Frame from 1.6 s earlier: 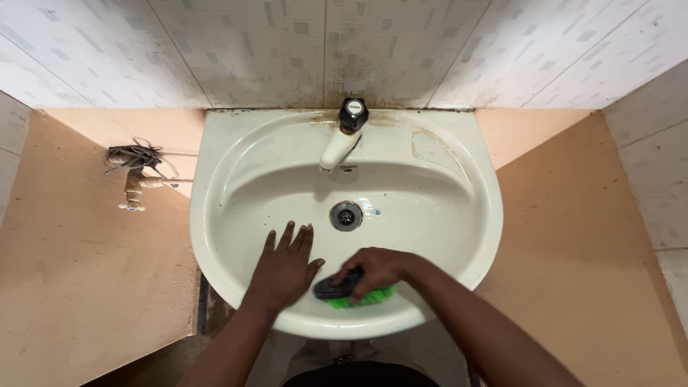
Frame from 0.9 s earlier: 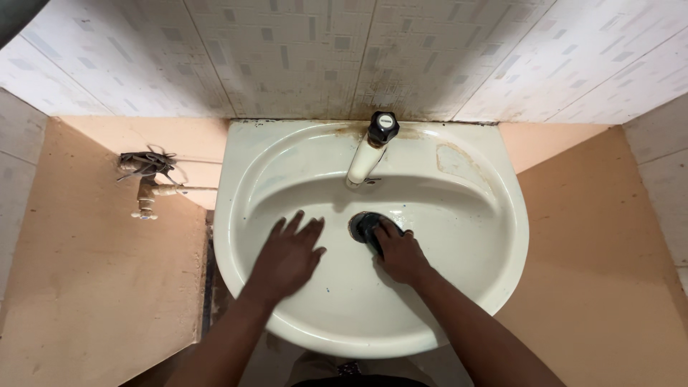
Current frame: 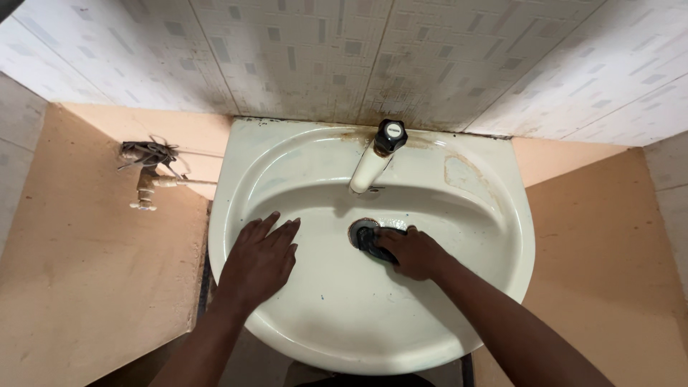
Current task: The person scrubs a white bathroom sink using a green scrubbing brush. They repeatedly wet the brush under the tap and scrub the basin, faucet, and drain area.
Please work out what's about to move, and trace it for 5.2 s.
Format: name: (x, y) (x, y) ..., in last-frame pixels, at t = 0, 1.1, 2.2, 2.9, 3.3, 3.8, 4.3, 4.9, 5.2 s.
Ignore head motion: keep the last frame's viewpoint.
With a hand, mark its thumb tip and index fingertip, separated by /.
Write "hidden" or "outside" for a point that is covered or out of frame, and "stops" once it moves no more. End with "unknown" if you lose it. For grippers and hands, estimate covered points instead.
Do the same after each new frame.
black scrubbing brush with green bristles: (385, 244) (360, 254) (363, 236) (366, 231) (367, 233) (368, 237) (368, 234) (370, 230) (360, 238)
left hand: (291, 249)/(295, 224) (296, 247)/(300, 219) (293, 249)/(295, 232) (291, 248)/(292, 235) (295, 245)/(293, 235) (308, 248)/(308, 240) (310, 241)/(316, 216) (313, 238)/(318, 210) (312, 237)/(318, 207)
right hand: (396, 268)/(376, 244) (374, 268)/(354, 250) (373, 260)/(357, 234) (372, 258)/(358, 228) (374, 258)/(357, 231) (368, 266)/(359, 236) (360, 258)/(364, 224) (365, 257)/(363, 227) (354, 262)/(354, 232)

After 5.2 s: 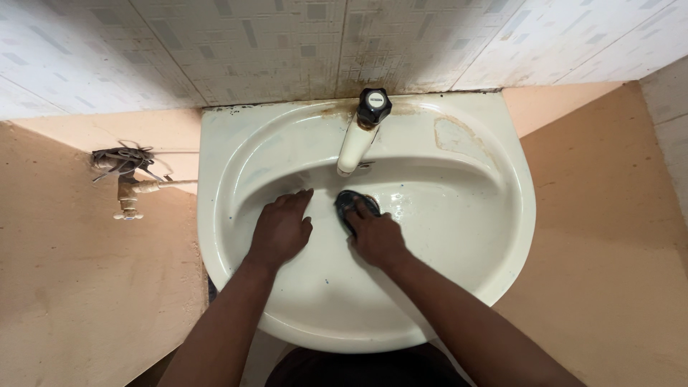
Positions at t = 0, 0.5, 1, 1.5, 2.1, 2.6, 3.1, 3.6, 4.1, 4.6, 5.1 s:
black scrubbing brush with green bristles: (357, 215) (361, 215) (358, 213) (355, 218) (345, 227) (356, 218) (367, 217) (374, 207) (370, 207) (386, 211) (381, 215)
right hand: (353, 240)/(350, 210) (356, 239)/(355, 207) (355, 241)/(352, 209) (351, 246)/(348, 214) (352, 253)/(344, 222) (359, 244)/(353, 214) (369, 245)/(363, 216) (372, 235)/(366, 209) (366, 234)/(361, 206) (383, 238)/(380, 205) (381, 243)/(375, 211)

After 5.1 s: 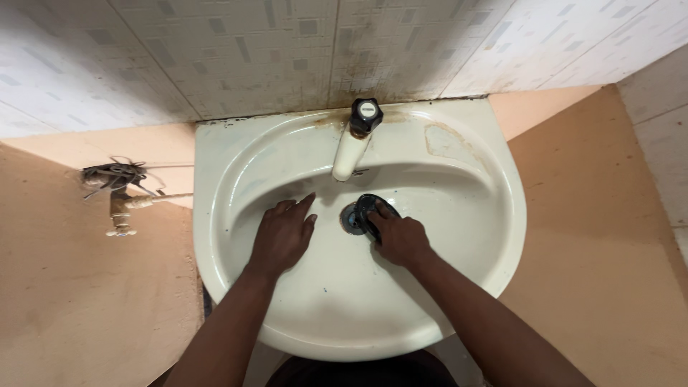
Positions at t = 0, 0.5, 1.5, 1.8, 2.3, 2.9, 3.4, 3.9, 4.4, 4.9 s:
black scrubbing brush with green bristles: (377, 218) (378, 213) (375, 215) (374, 210) (362, 211) (365, 219) (369, 223) (366, 233) (377, 242) (384, 235)
left hand: (313, 219)/(312, 195) (312, 225)/(310, 207) (314, 232)/(312, 212) (315, 233)/(314, 214) (314, 231)/(314, 216) (313, 228)/(312, 214) stops
right hand: (379, 246)/(372, 215) (385, 241)/(372, 212) (387, 230)/(373, 214) (382, 228)/(370, 206) (375, 231)/(360, 208) (371, 241)/(359, 215) (382, 244)/(364, 220) (378, 255)/(360, 233) (396, 260)/(377, 243) (401, 257)/(380, 235)

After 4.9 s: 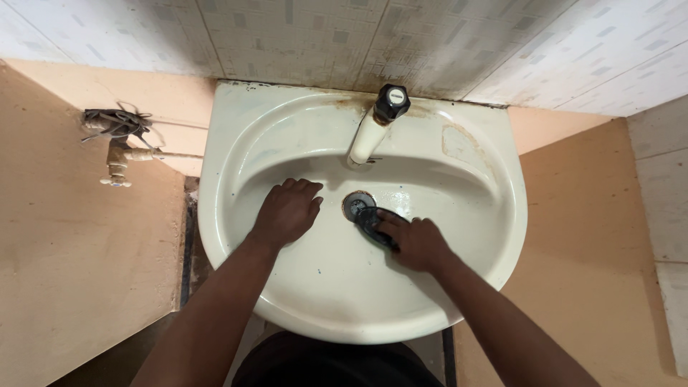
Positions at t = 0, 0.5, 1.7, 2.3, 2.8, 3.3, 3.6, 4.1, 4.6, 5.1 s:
black scrubbing brush with green bristles: (383, 228) (390, 201) (365, 216) (371, 225) (352, 231) (384, 207) (377, 225) (365, 207) (380, 206) (374, 222)
left hand: (318, 202)/(318, 190) (318, 201)/(318, 188) (318, 200)/(318, 190) (320, 204)/(320, 194) (320, 204)/(321, 194) (319, 203)/(319, 192) (321, 203)/(320, 194) (324, 209)/(321, 198) (322, 212)/(321, 205) (318, 213)/(316, 211)
right hand: (396, 252)/(379, 228) (392, 203)/(388, 195) (373, 241)/(354, 212) (381, 246)/(363, 224) (367, 252)/(342, 232) (387, 234)/(376, 204) (388, 253)/(372, 221) (370, 234)/(358, 203) (384, 232)/(370, 205) (392, 250)/(369, 225)

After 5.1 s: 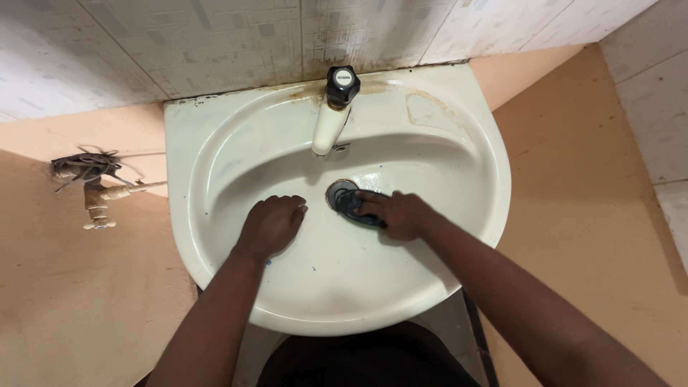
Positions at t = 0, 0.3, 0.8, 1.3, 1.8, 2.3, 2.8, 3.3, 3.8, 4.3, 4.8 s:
black scrubbing brush with green bristles: (363, 207) (356, 194) (368, 191) (370, 189) (337, 203) (377, 201) (356, 211) (344, 212) (344, 200) (346, 212) (270, 165)
left hand: (303, 211)/(302, 209) (305, 206)/(303, 206) (305, 204)/(305, 207) (305, 206)/(303, 208) (308, 206)/(308, 207) (304, 205)/(302, 208) (304, 205)/(303, 207) (303, 205)/(301, 207) (294, 206)/(294, 195) (260, 222)/(261, 209) (238, 193)/(219, 152)
right hand: (386, 231)/(360, 212) (364, 222)/(346, 195) (376, 217)/(360, 191) (379, 215)/(363, 187) (352, 224)/(333, 202) (377, 226)/(369, 193) (371, 233)/(349, 212) (361, 233)/(340, 215) (362, 223)/(341, 203) (359, 233)/(346, 204) (286, 192)/(280, 154)

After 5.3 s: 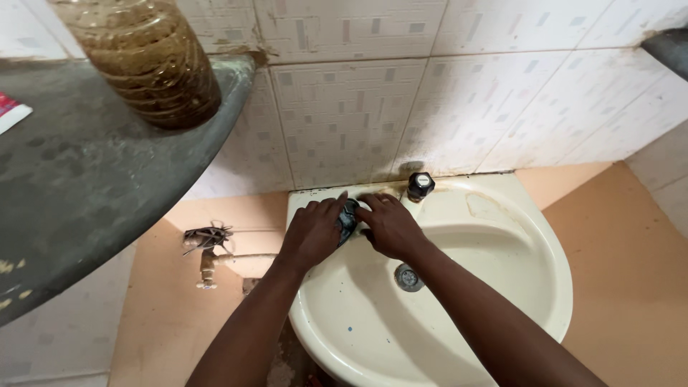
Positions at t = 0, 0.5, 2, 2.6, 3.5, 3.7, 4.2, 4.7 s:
black scrubbing brush with green bristles: (345, 220) (365, 205) (414, 264) (421, 263) (422, 265) (425, 259) (431, 246) (438, 251)
left hand: (335, 226)/(343, 195) (375, 227)/(363, 191) (435, 197)/(430, 180) (444, 188)/(421, 172) (436, 185)/(427, 170) stops
right hand: (363, 237)/(358, 219) (413, 218)/(412, 209) (427, 242)/(400, 249) (434, 242)/(407, 248) (437, 245)/(409, 250) (447, 250)/(426, 242) (436, 259)/(448, 237) (441, 271)/(459, 242)

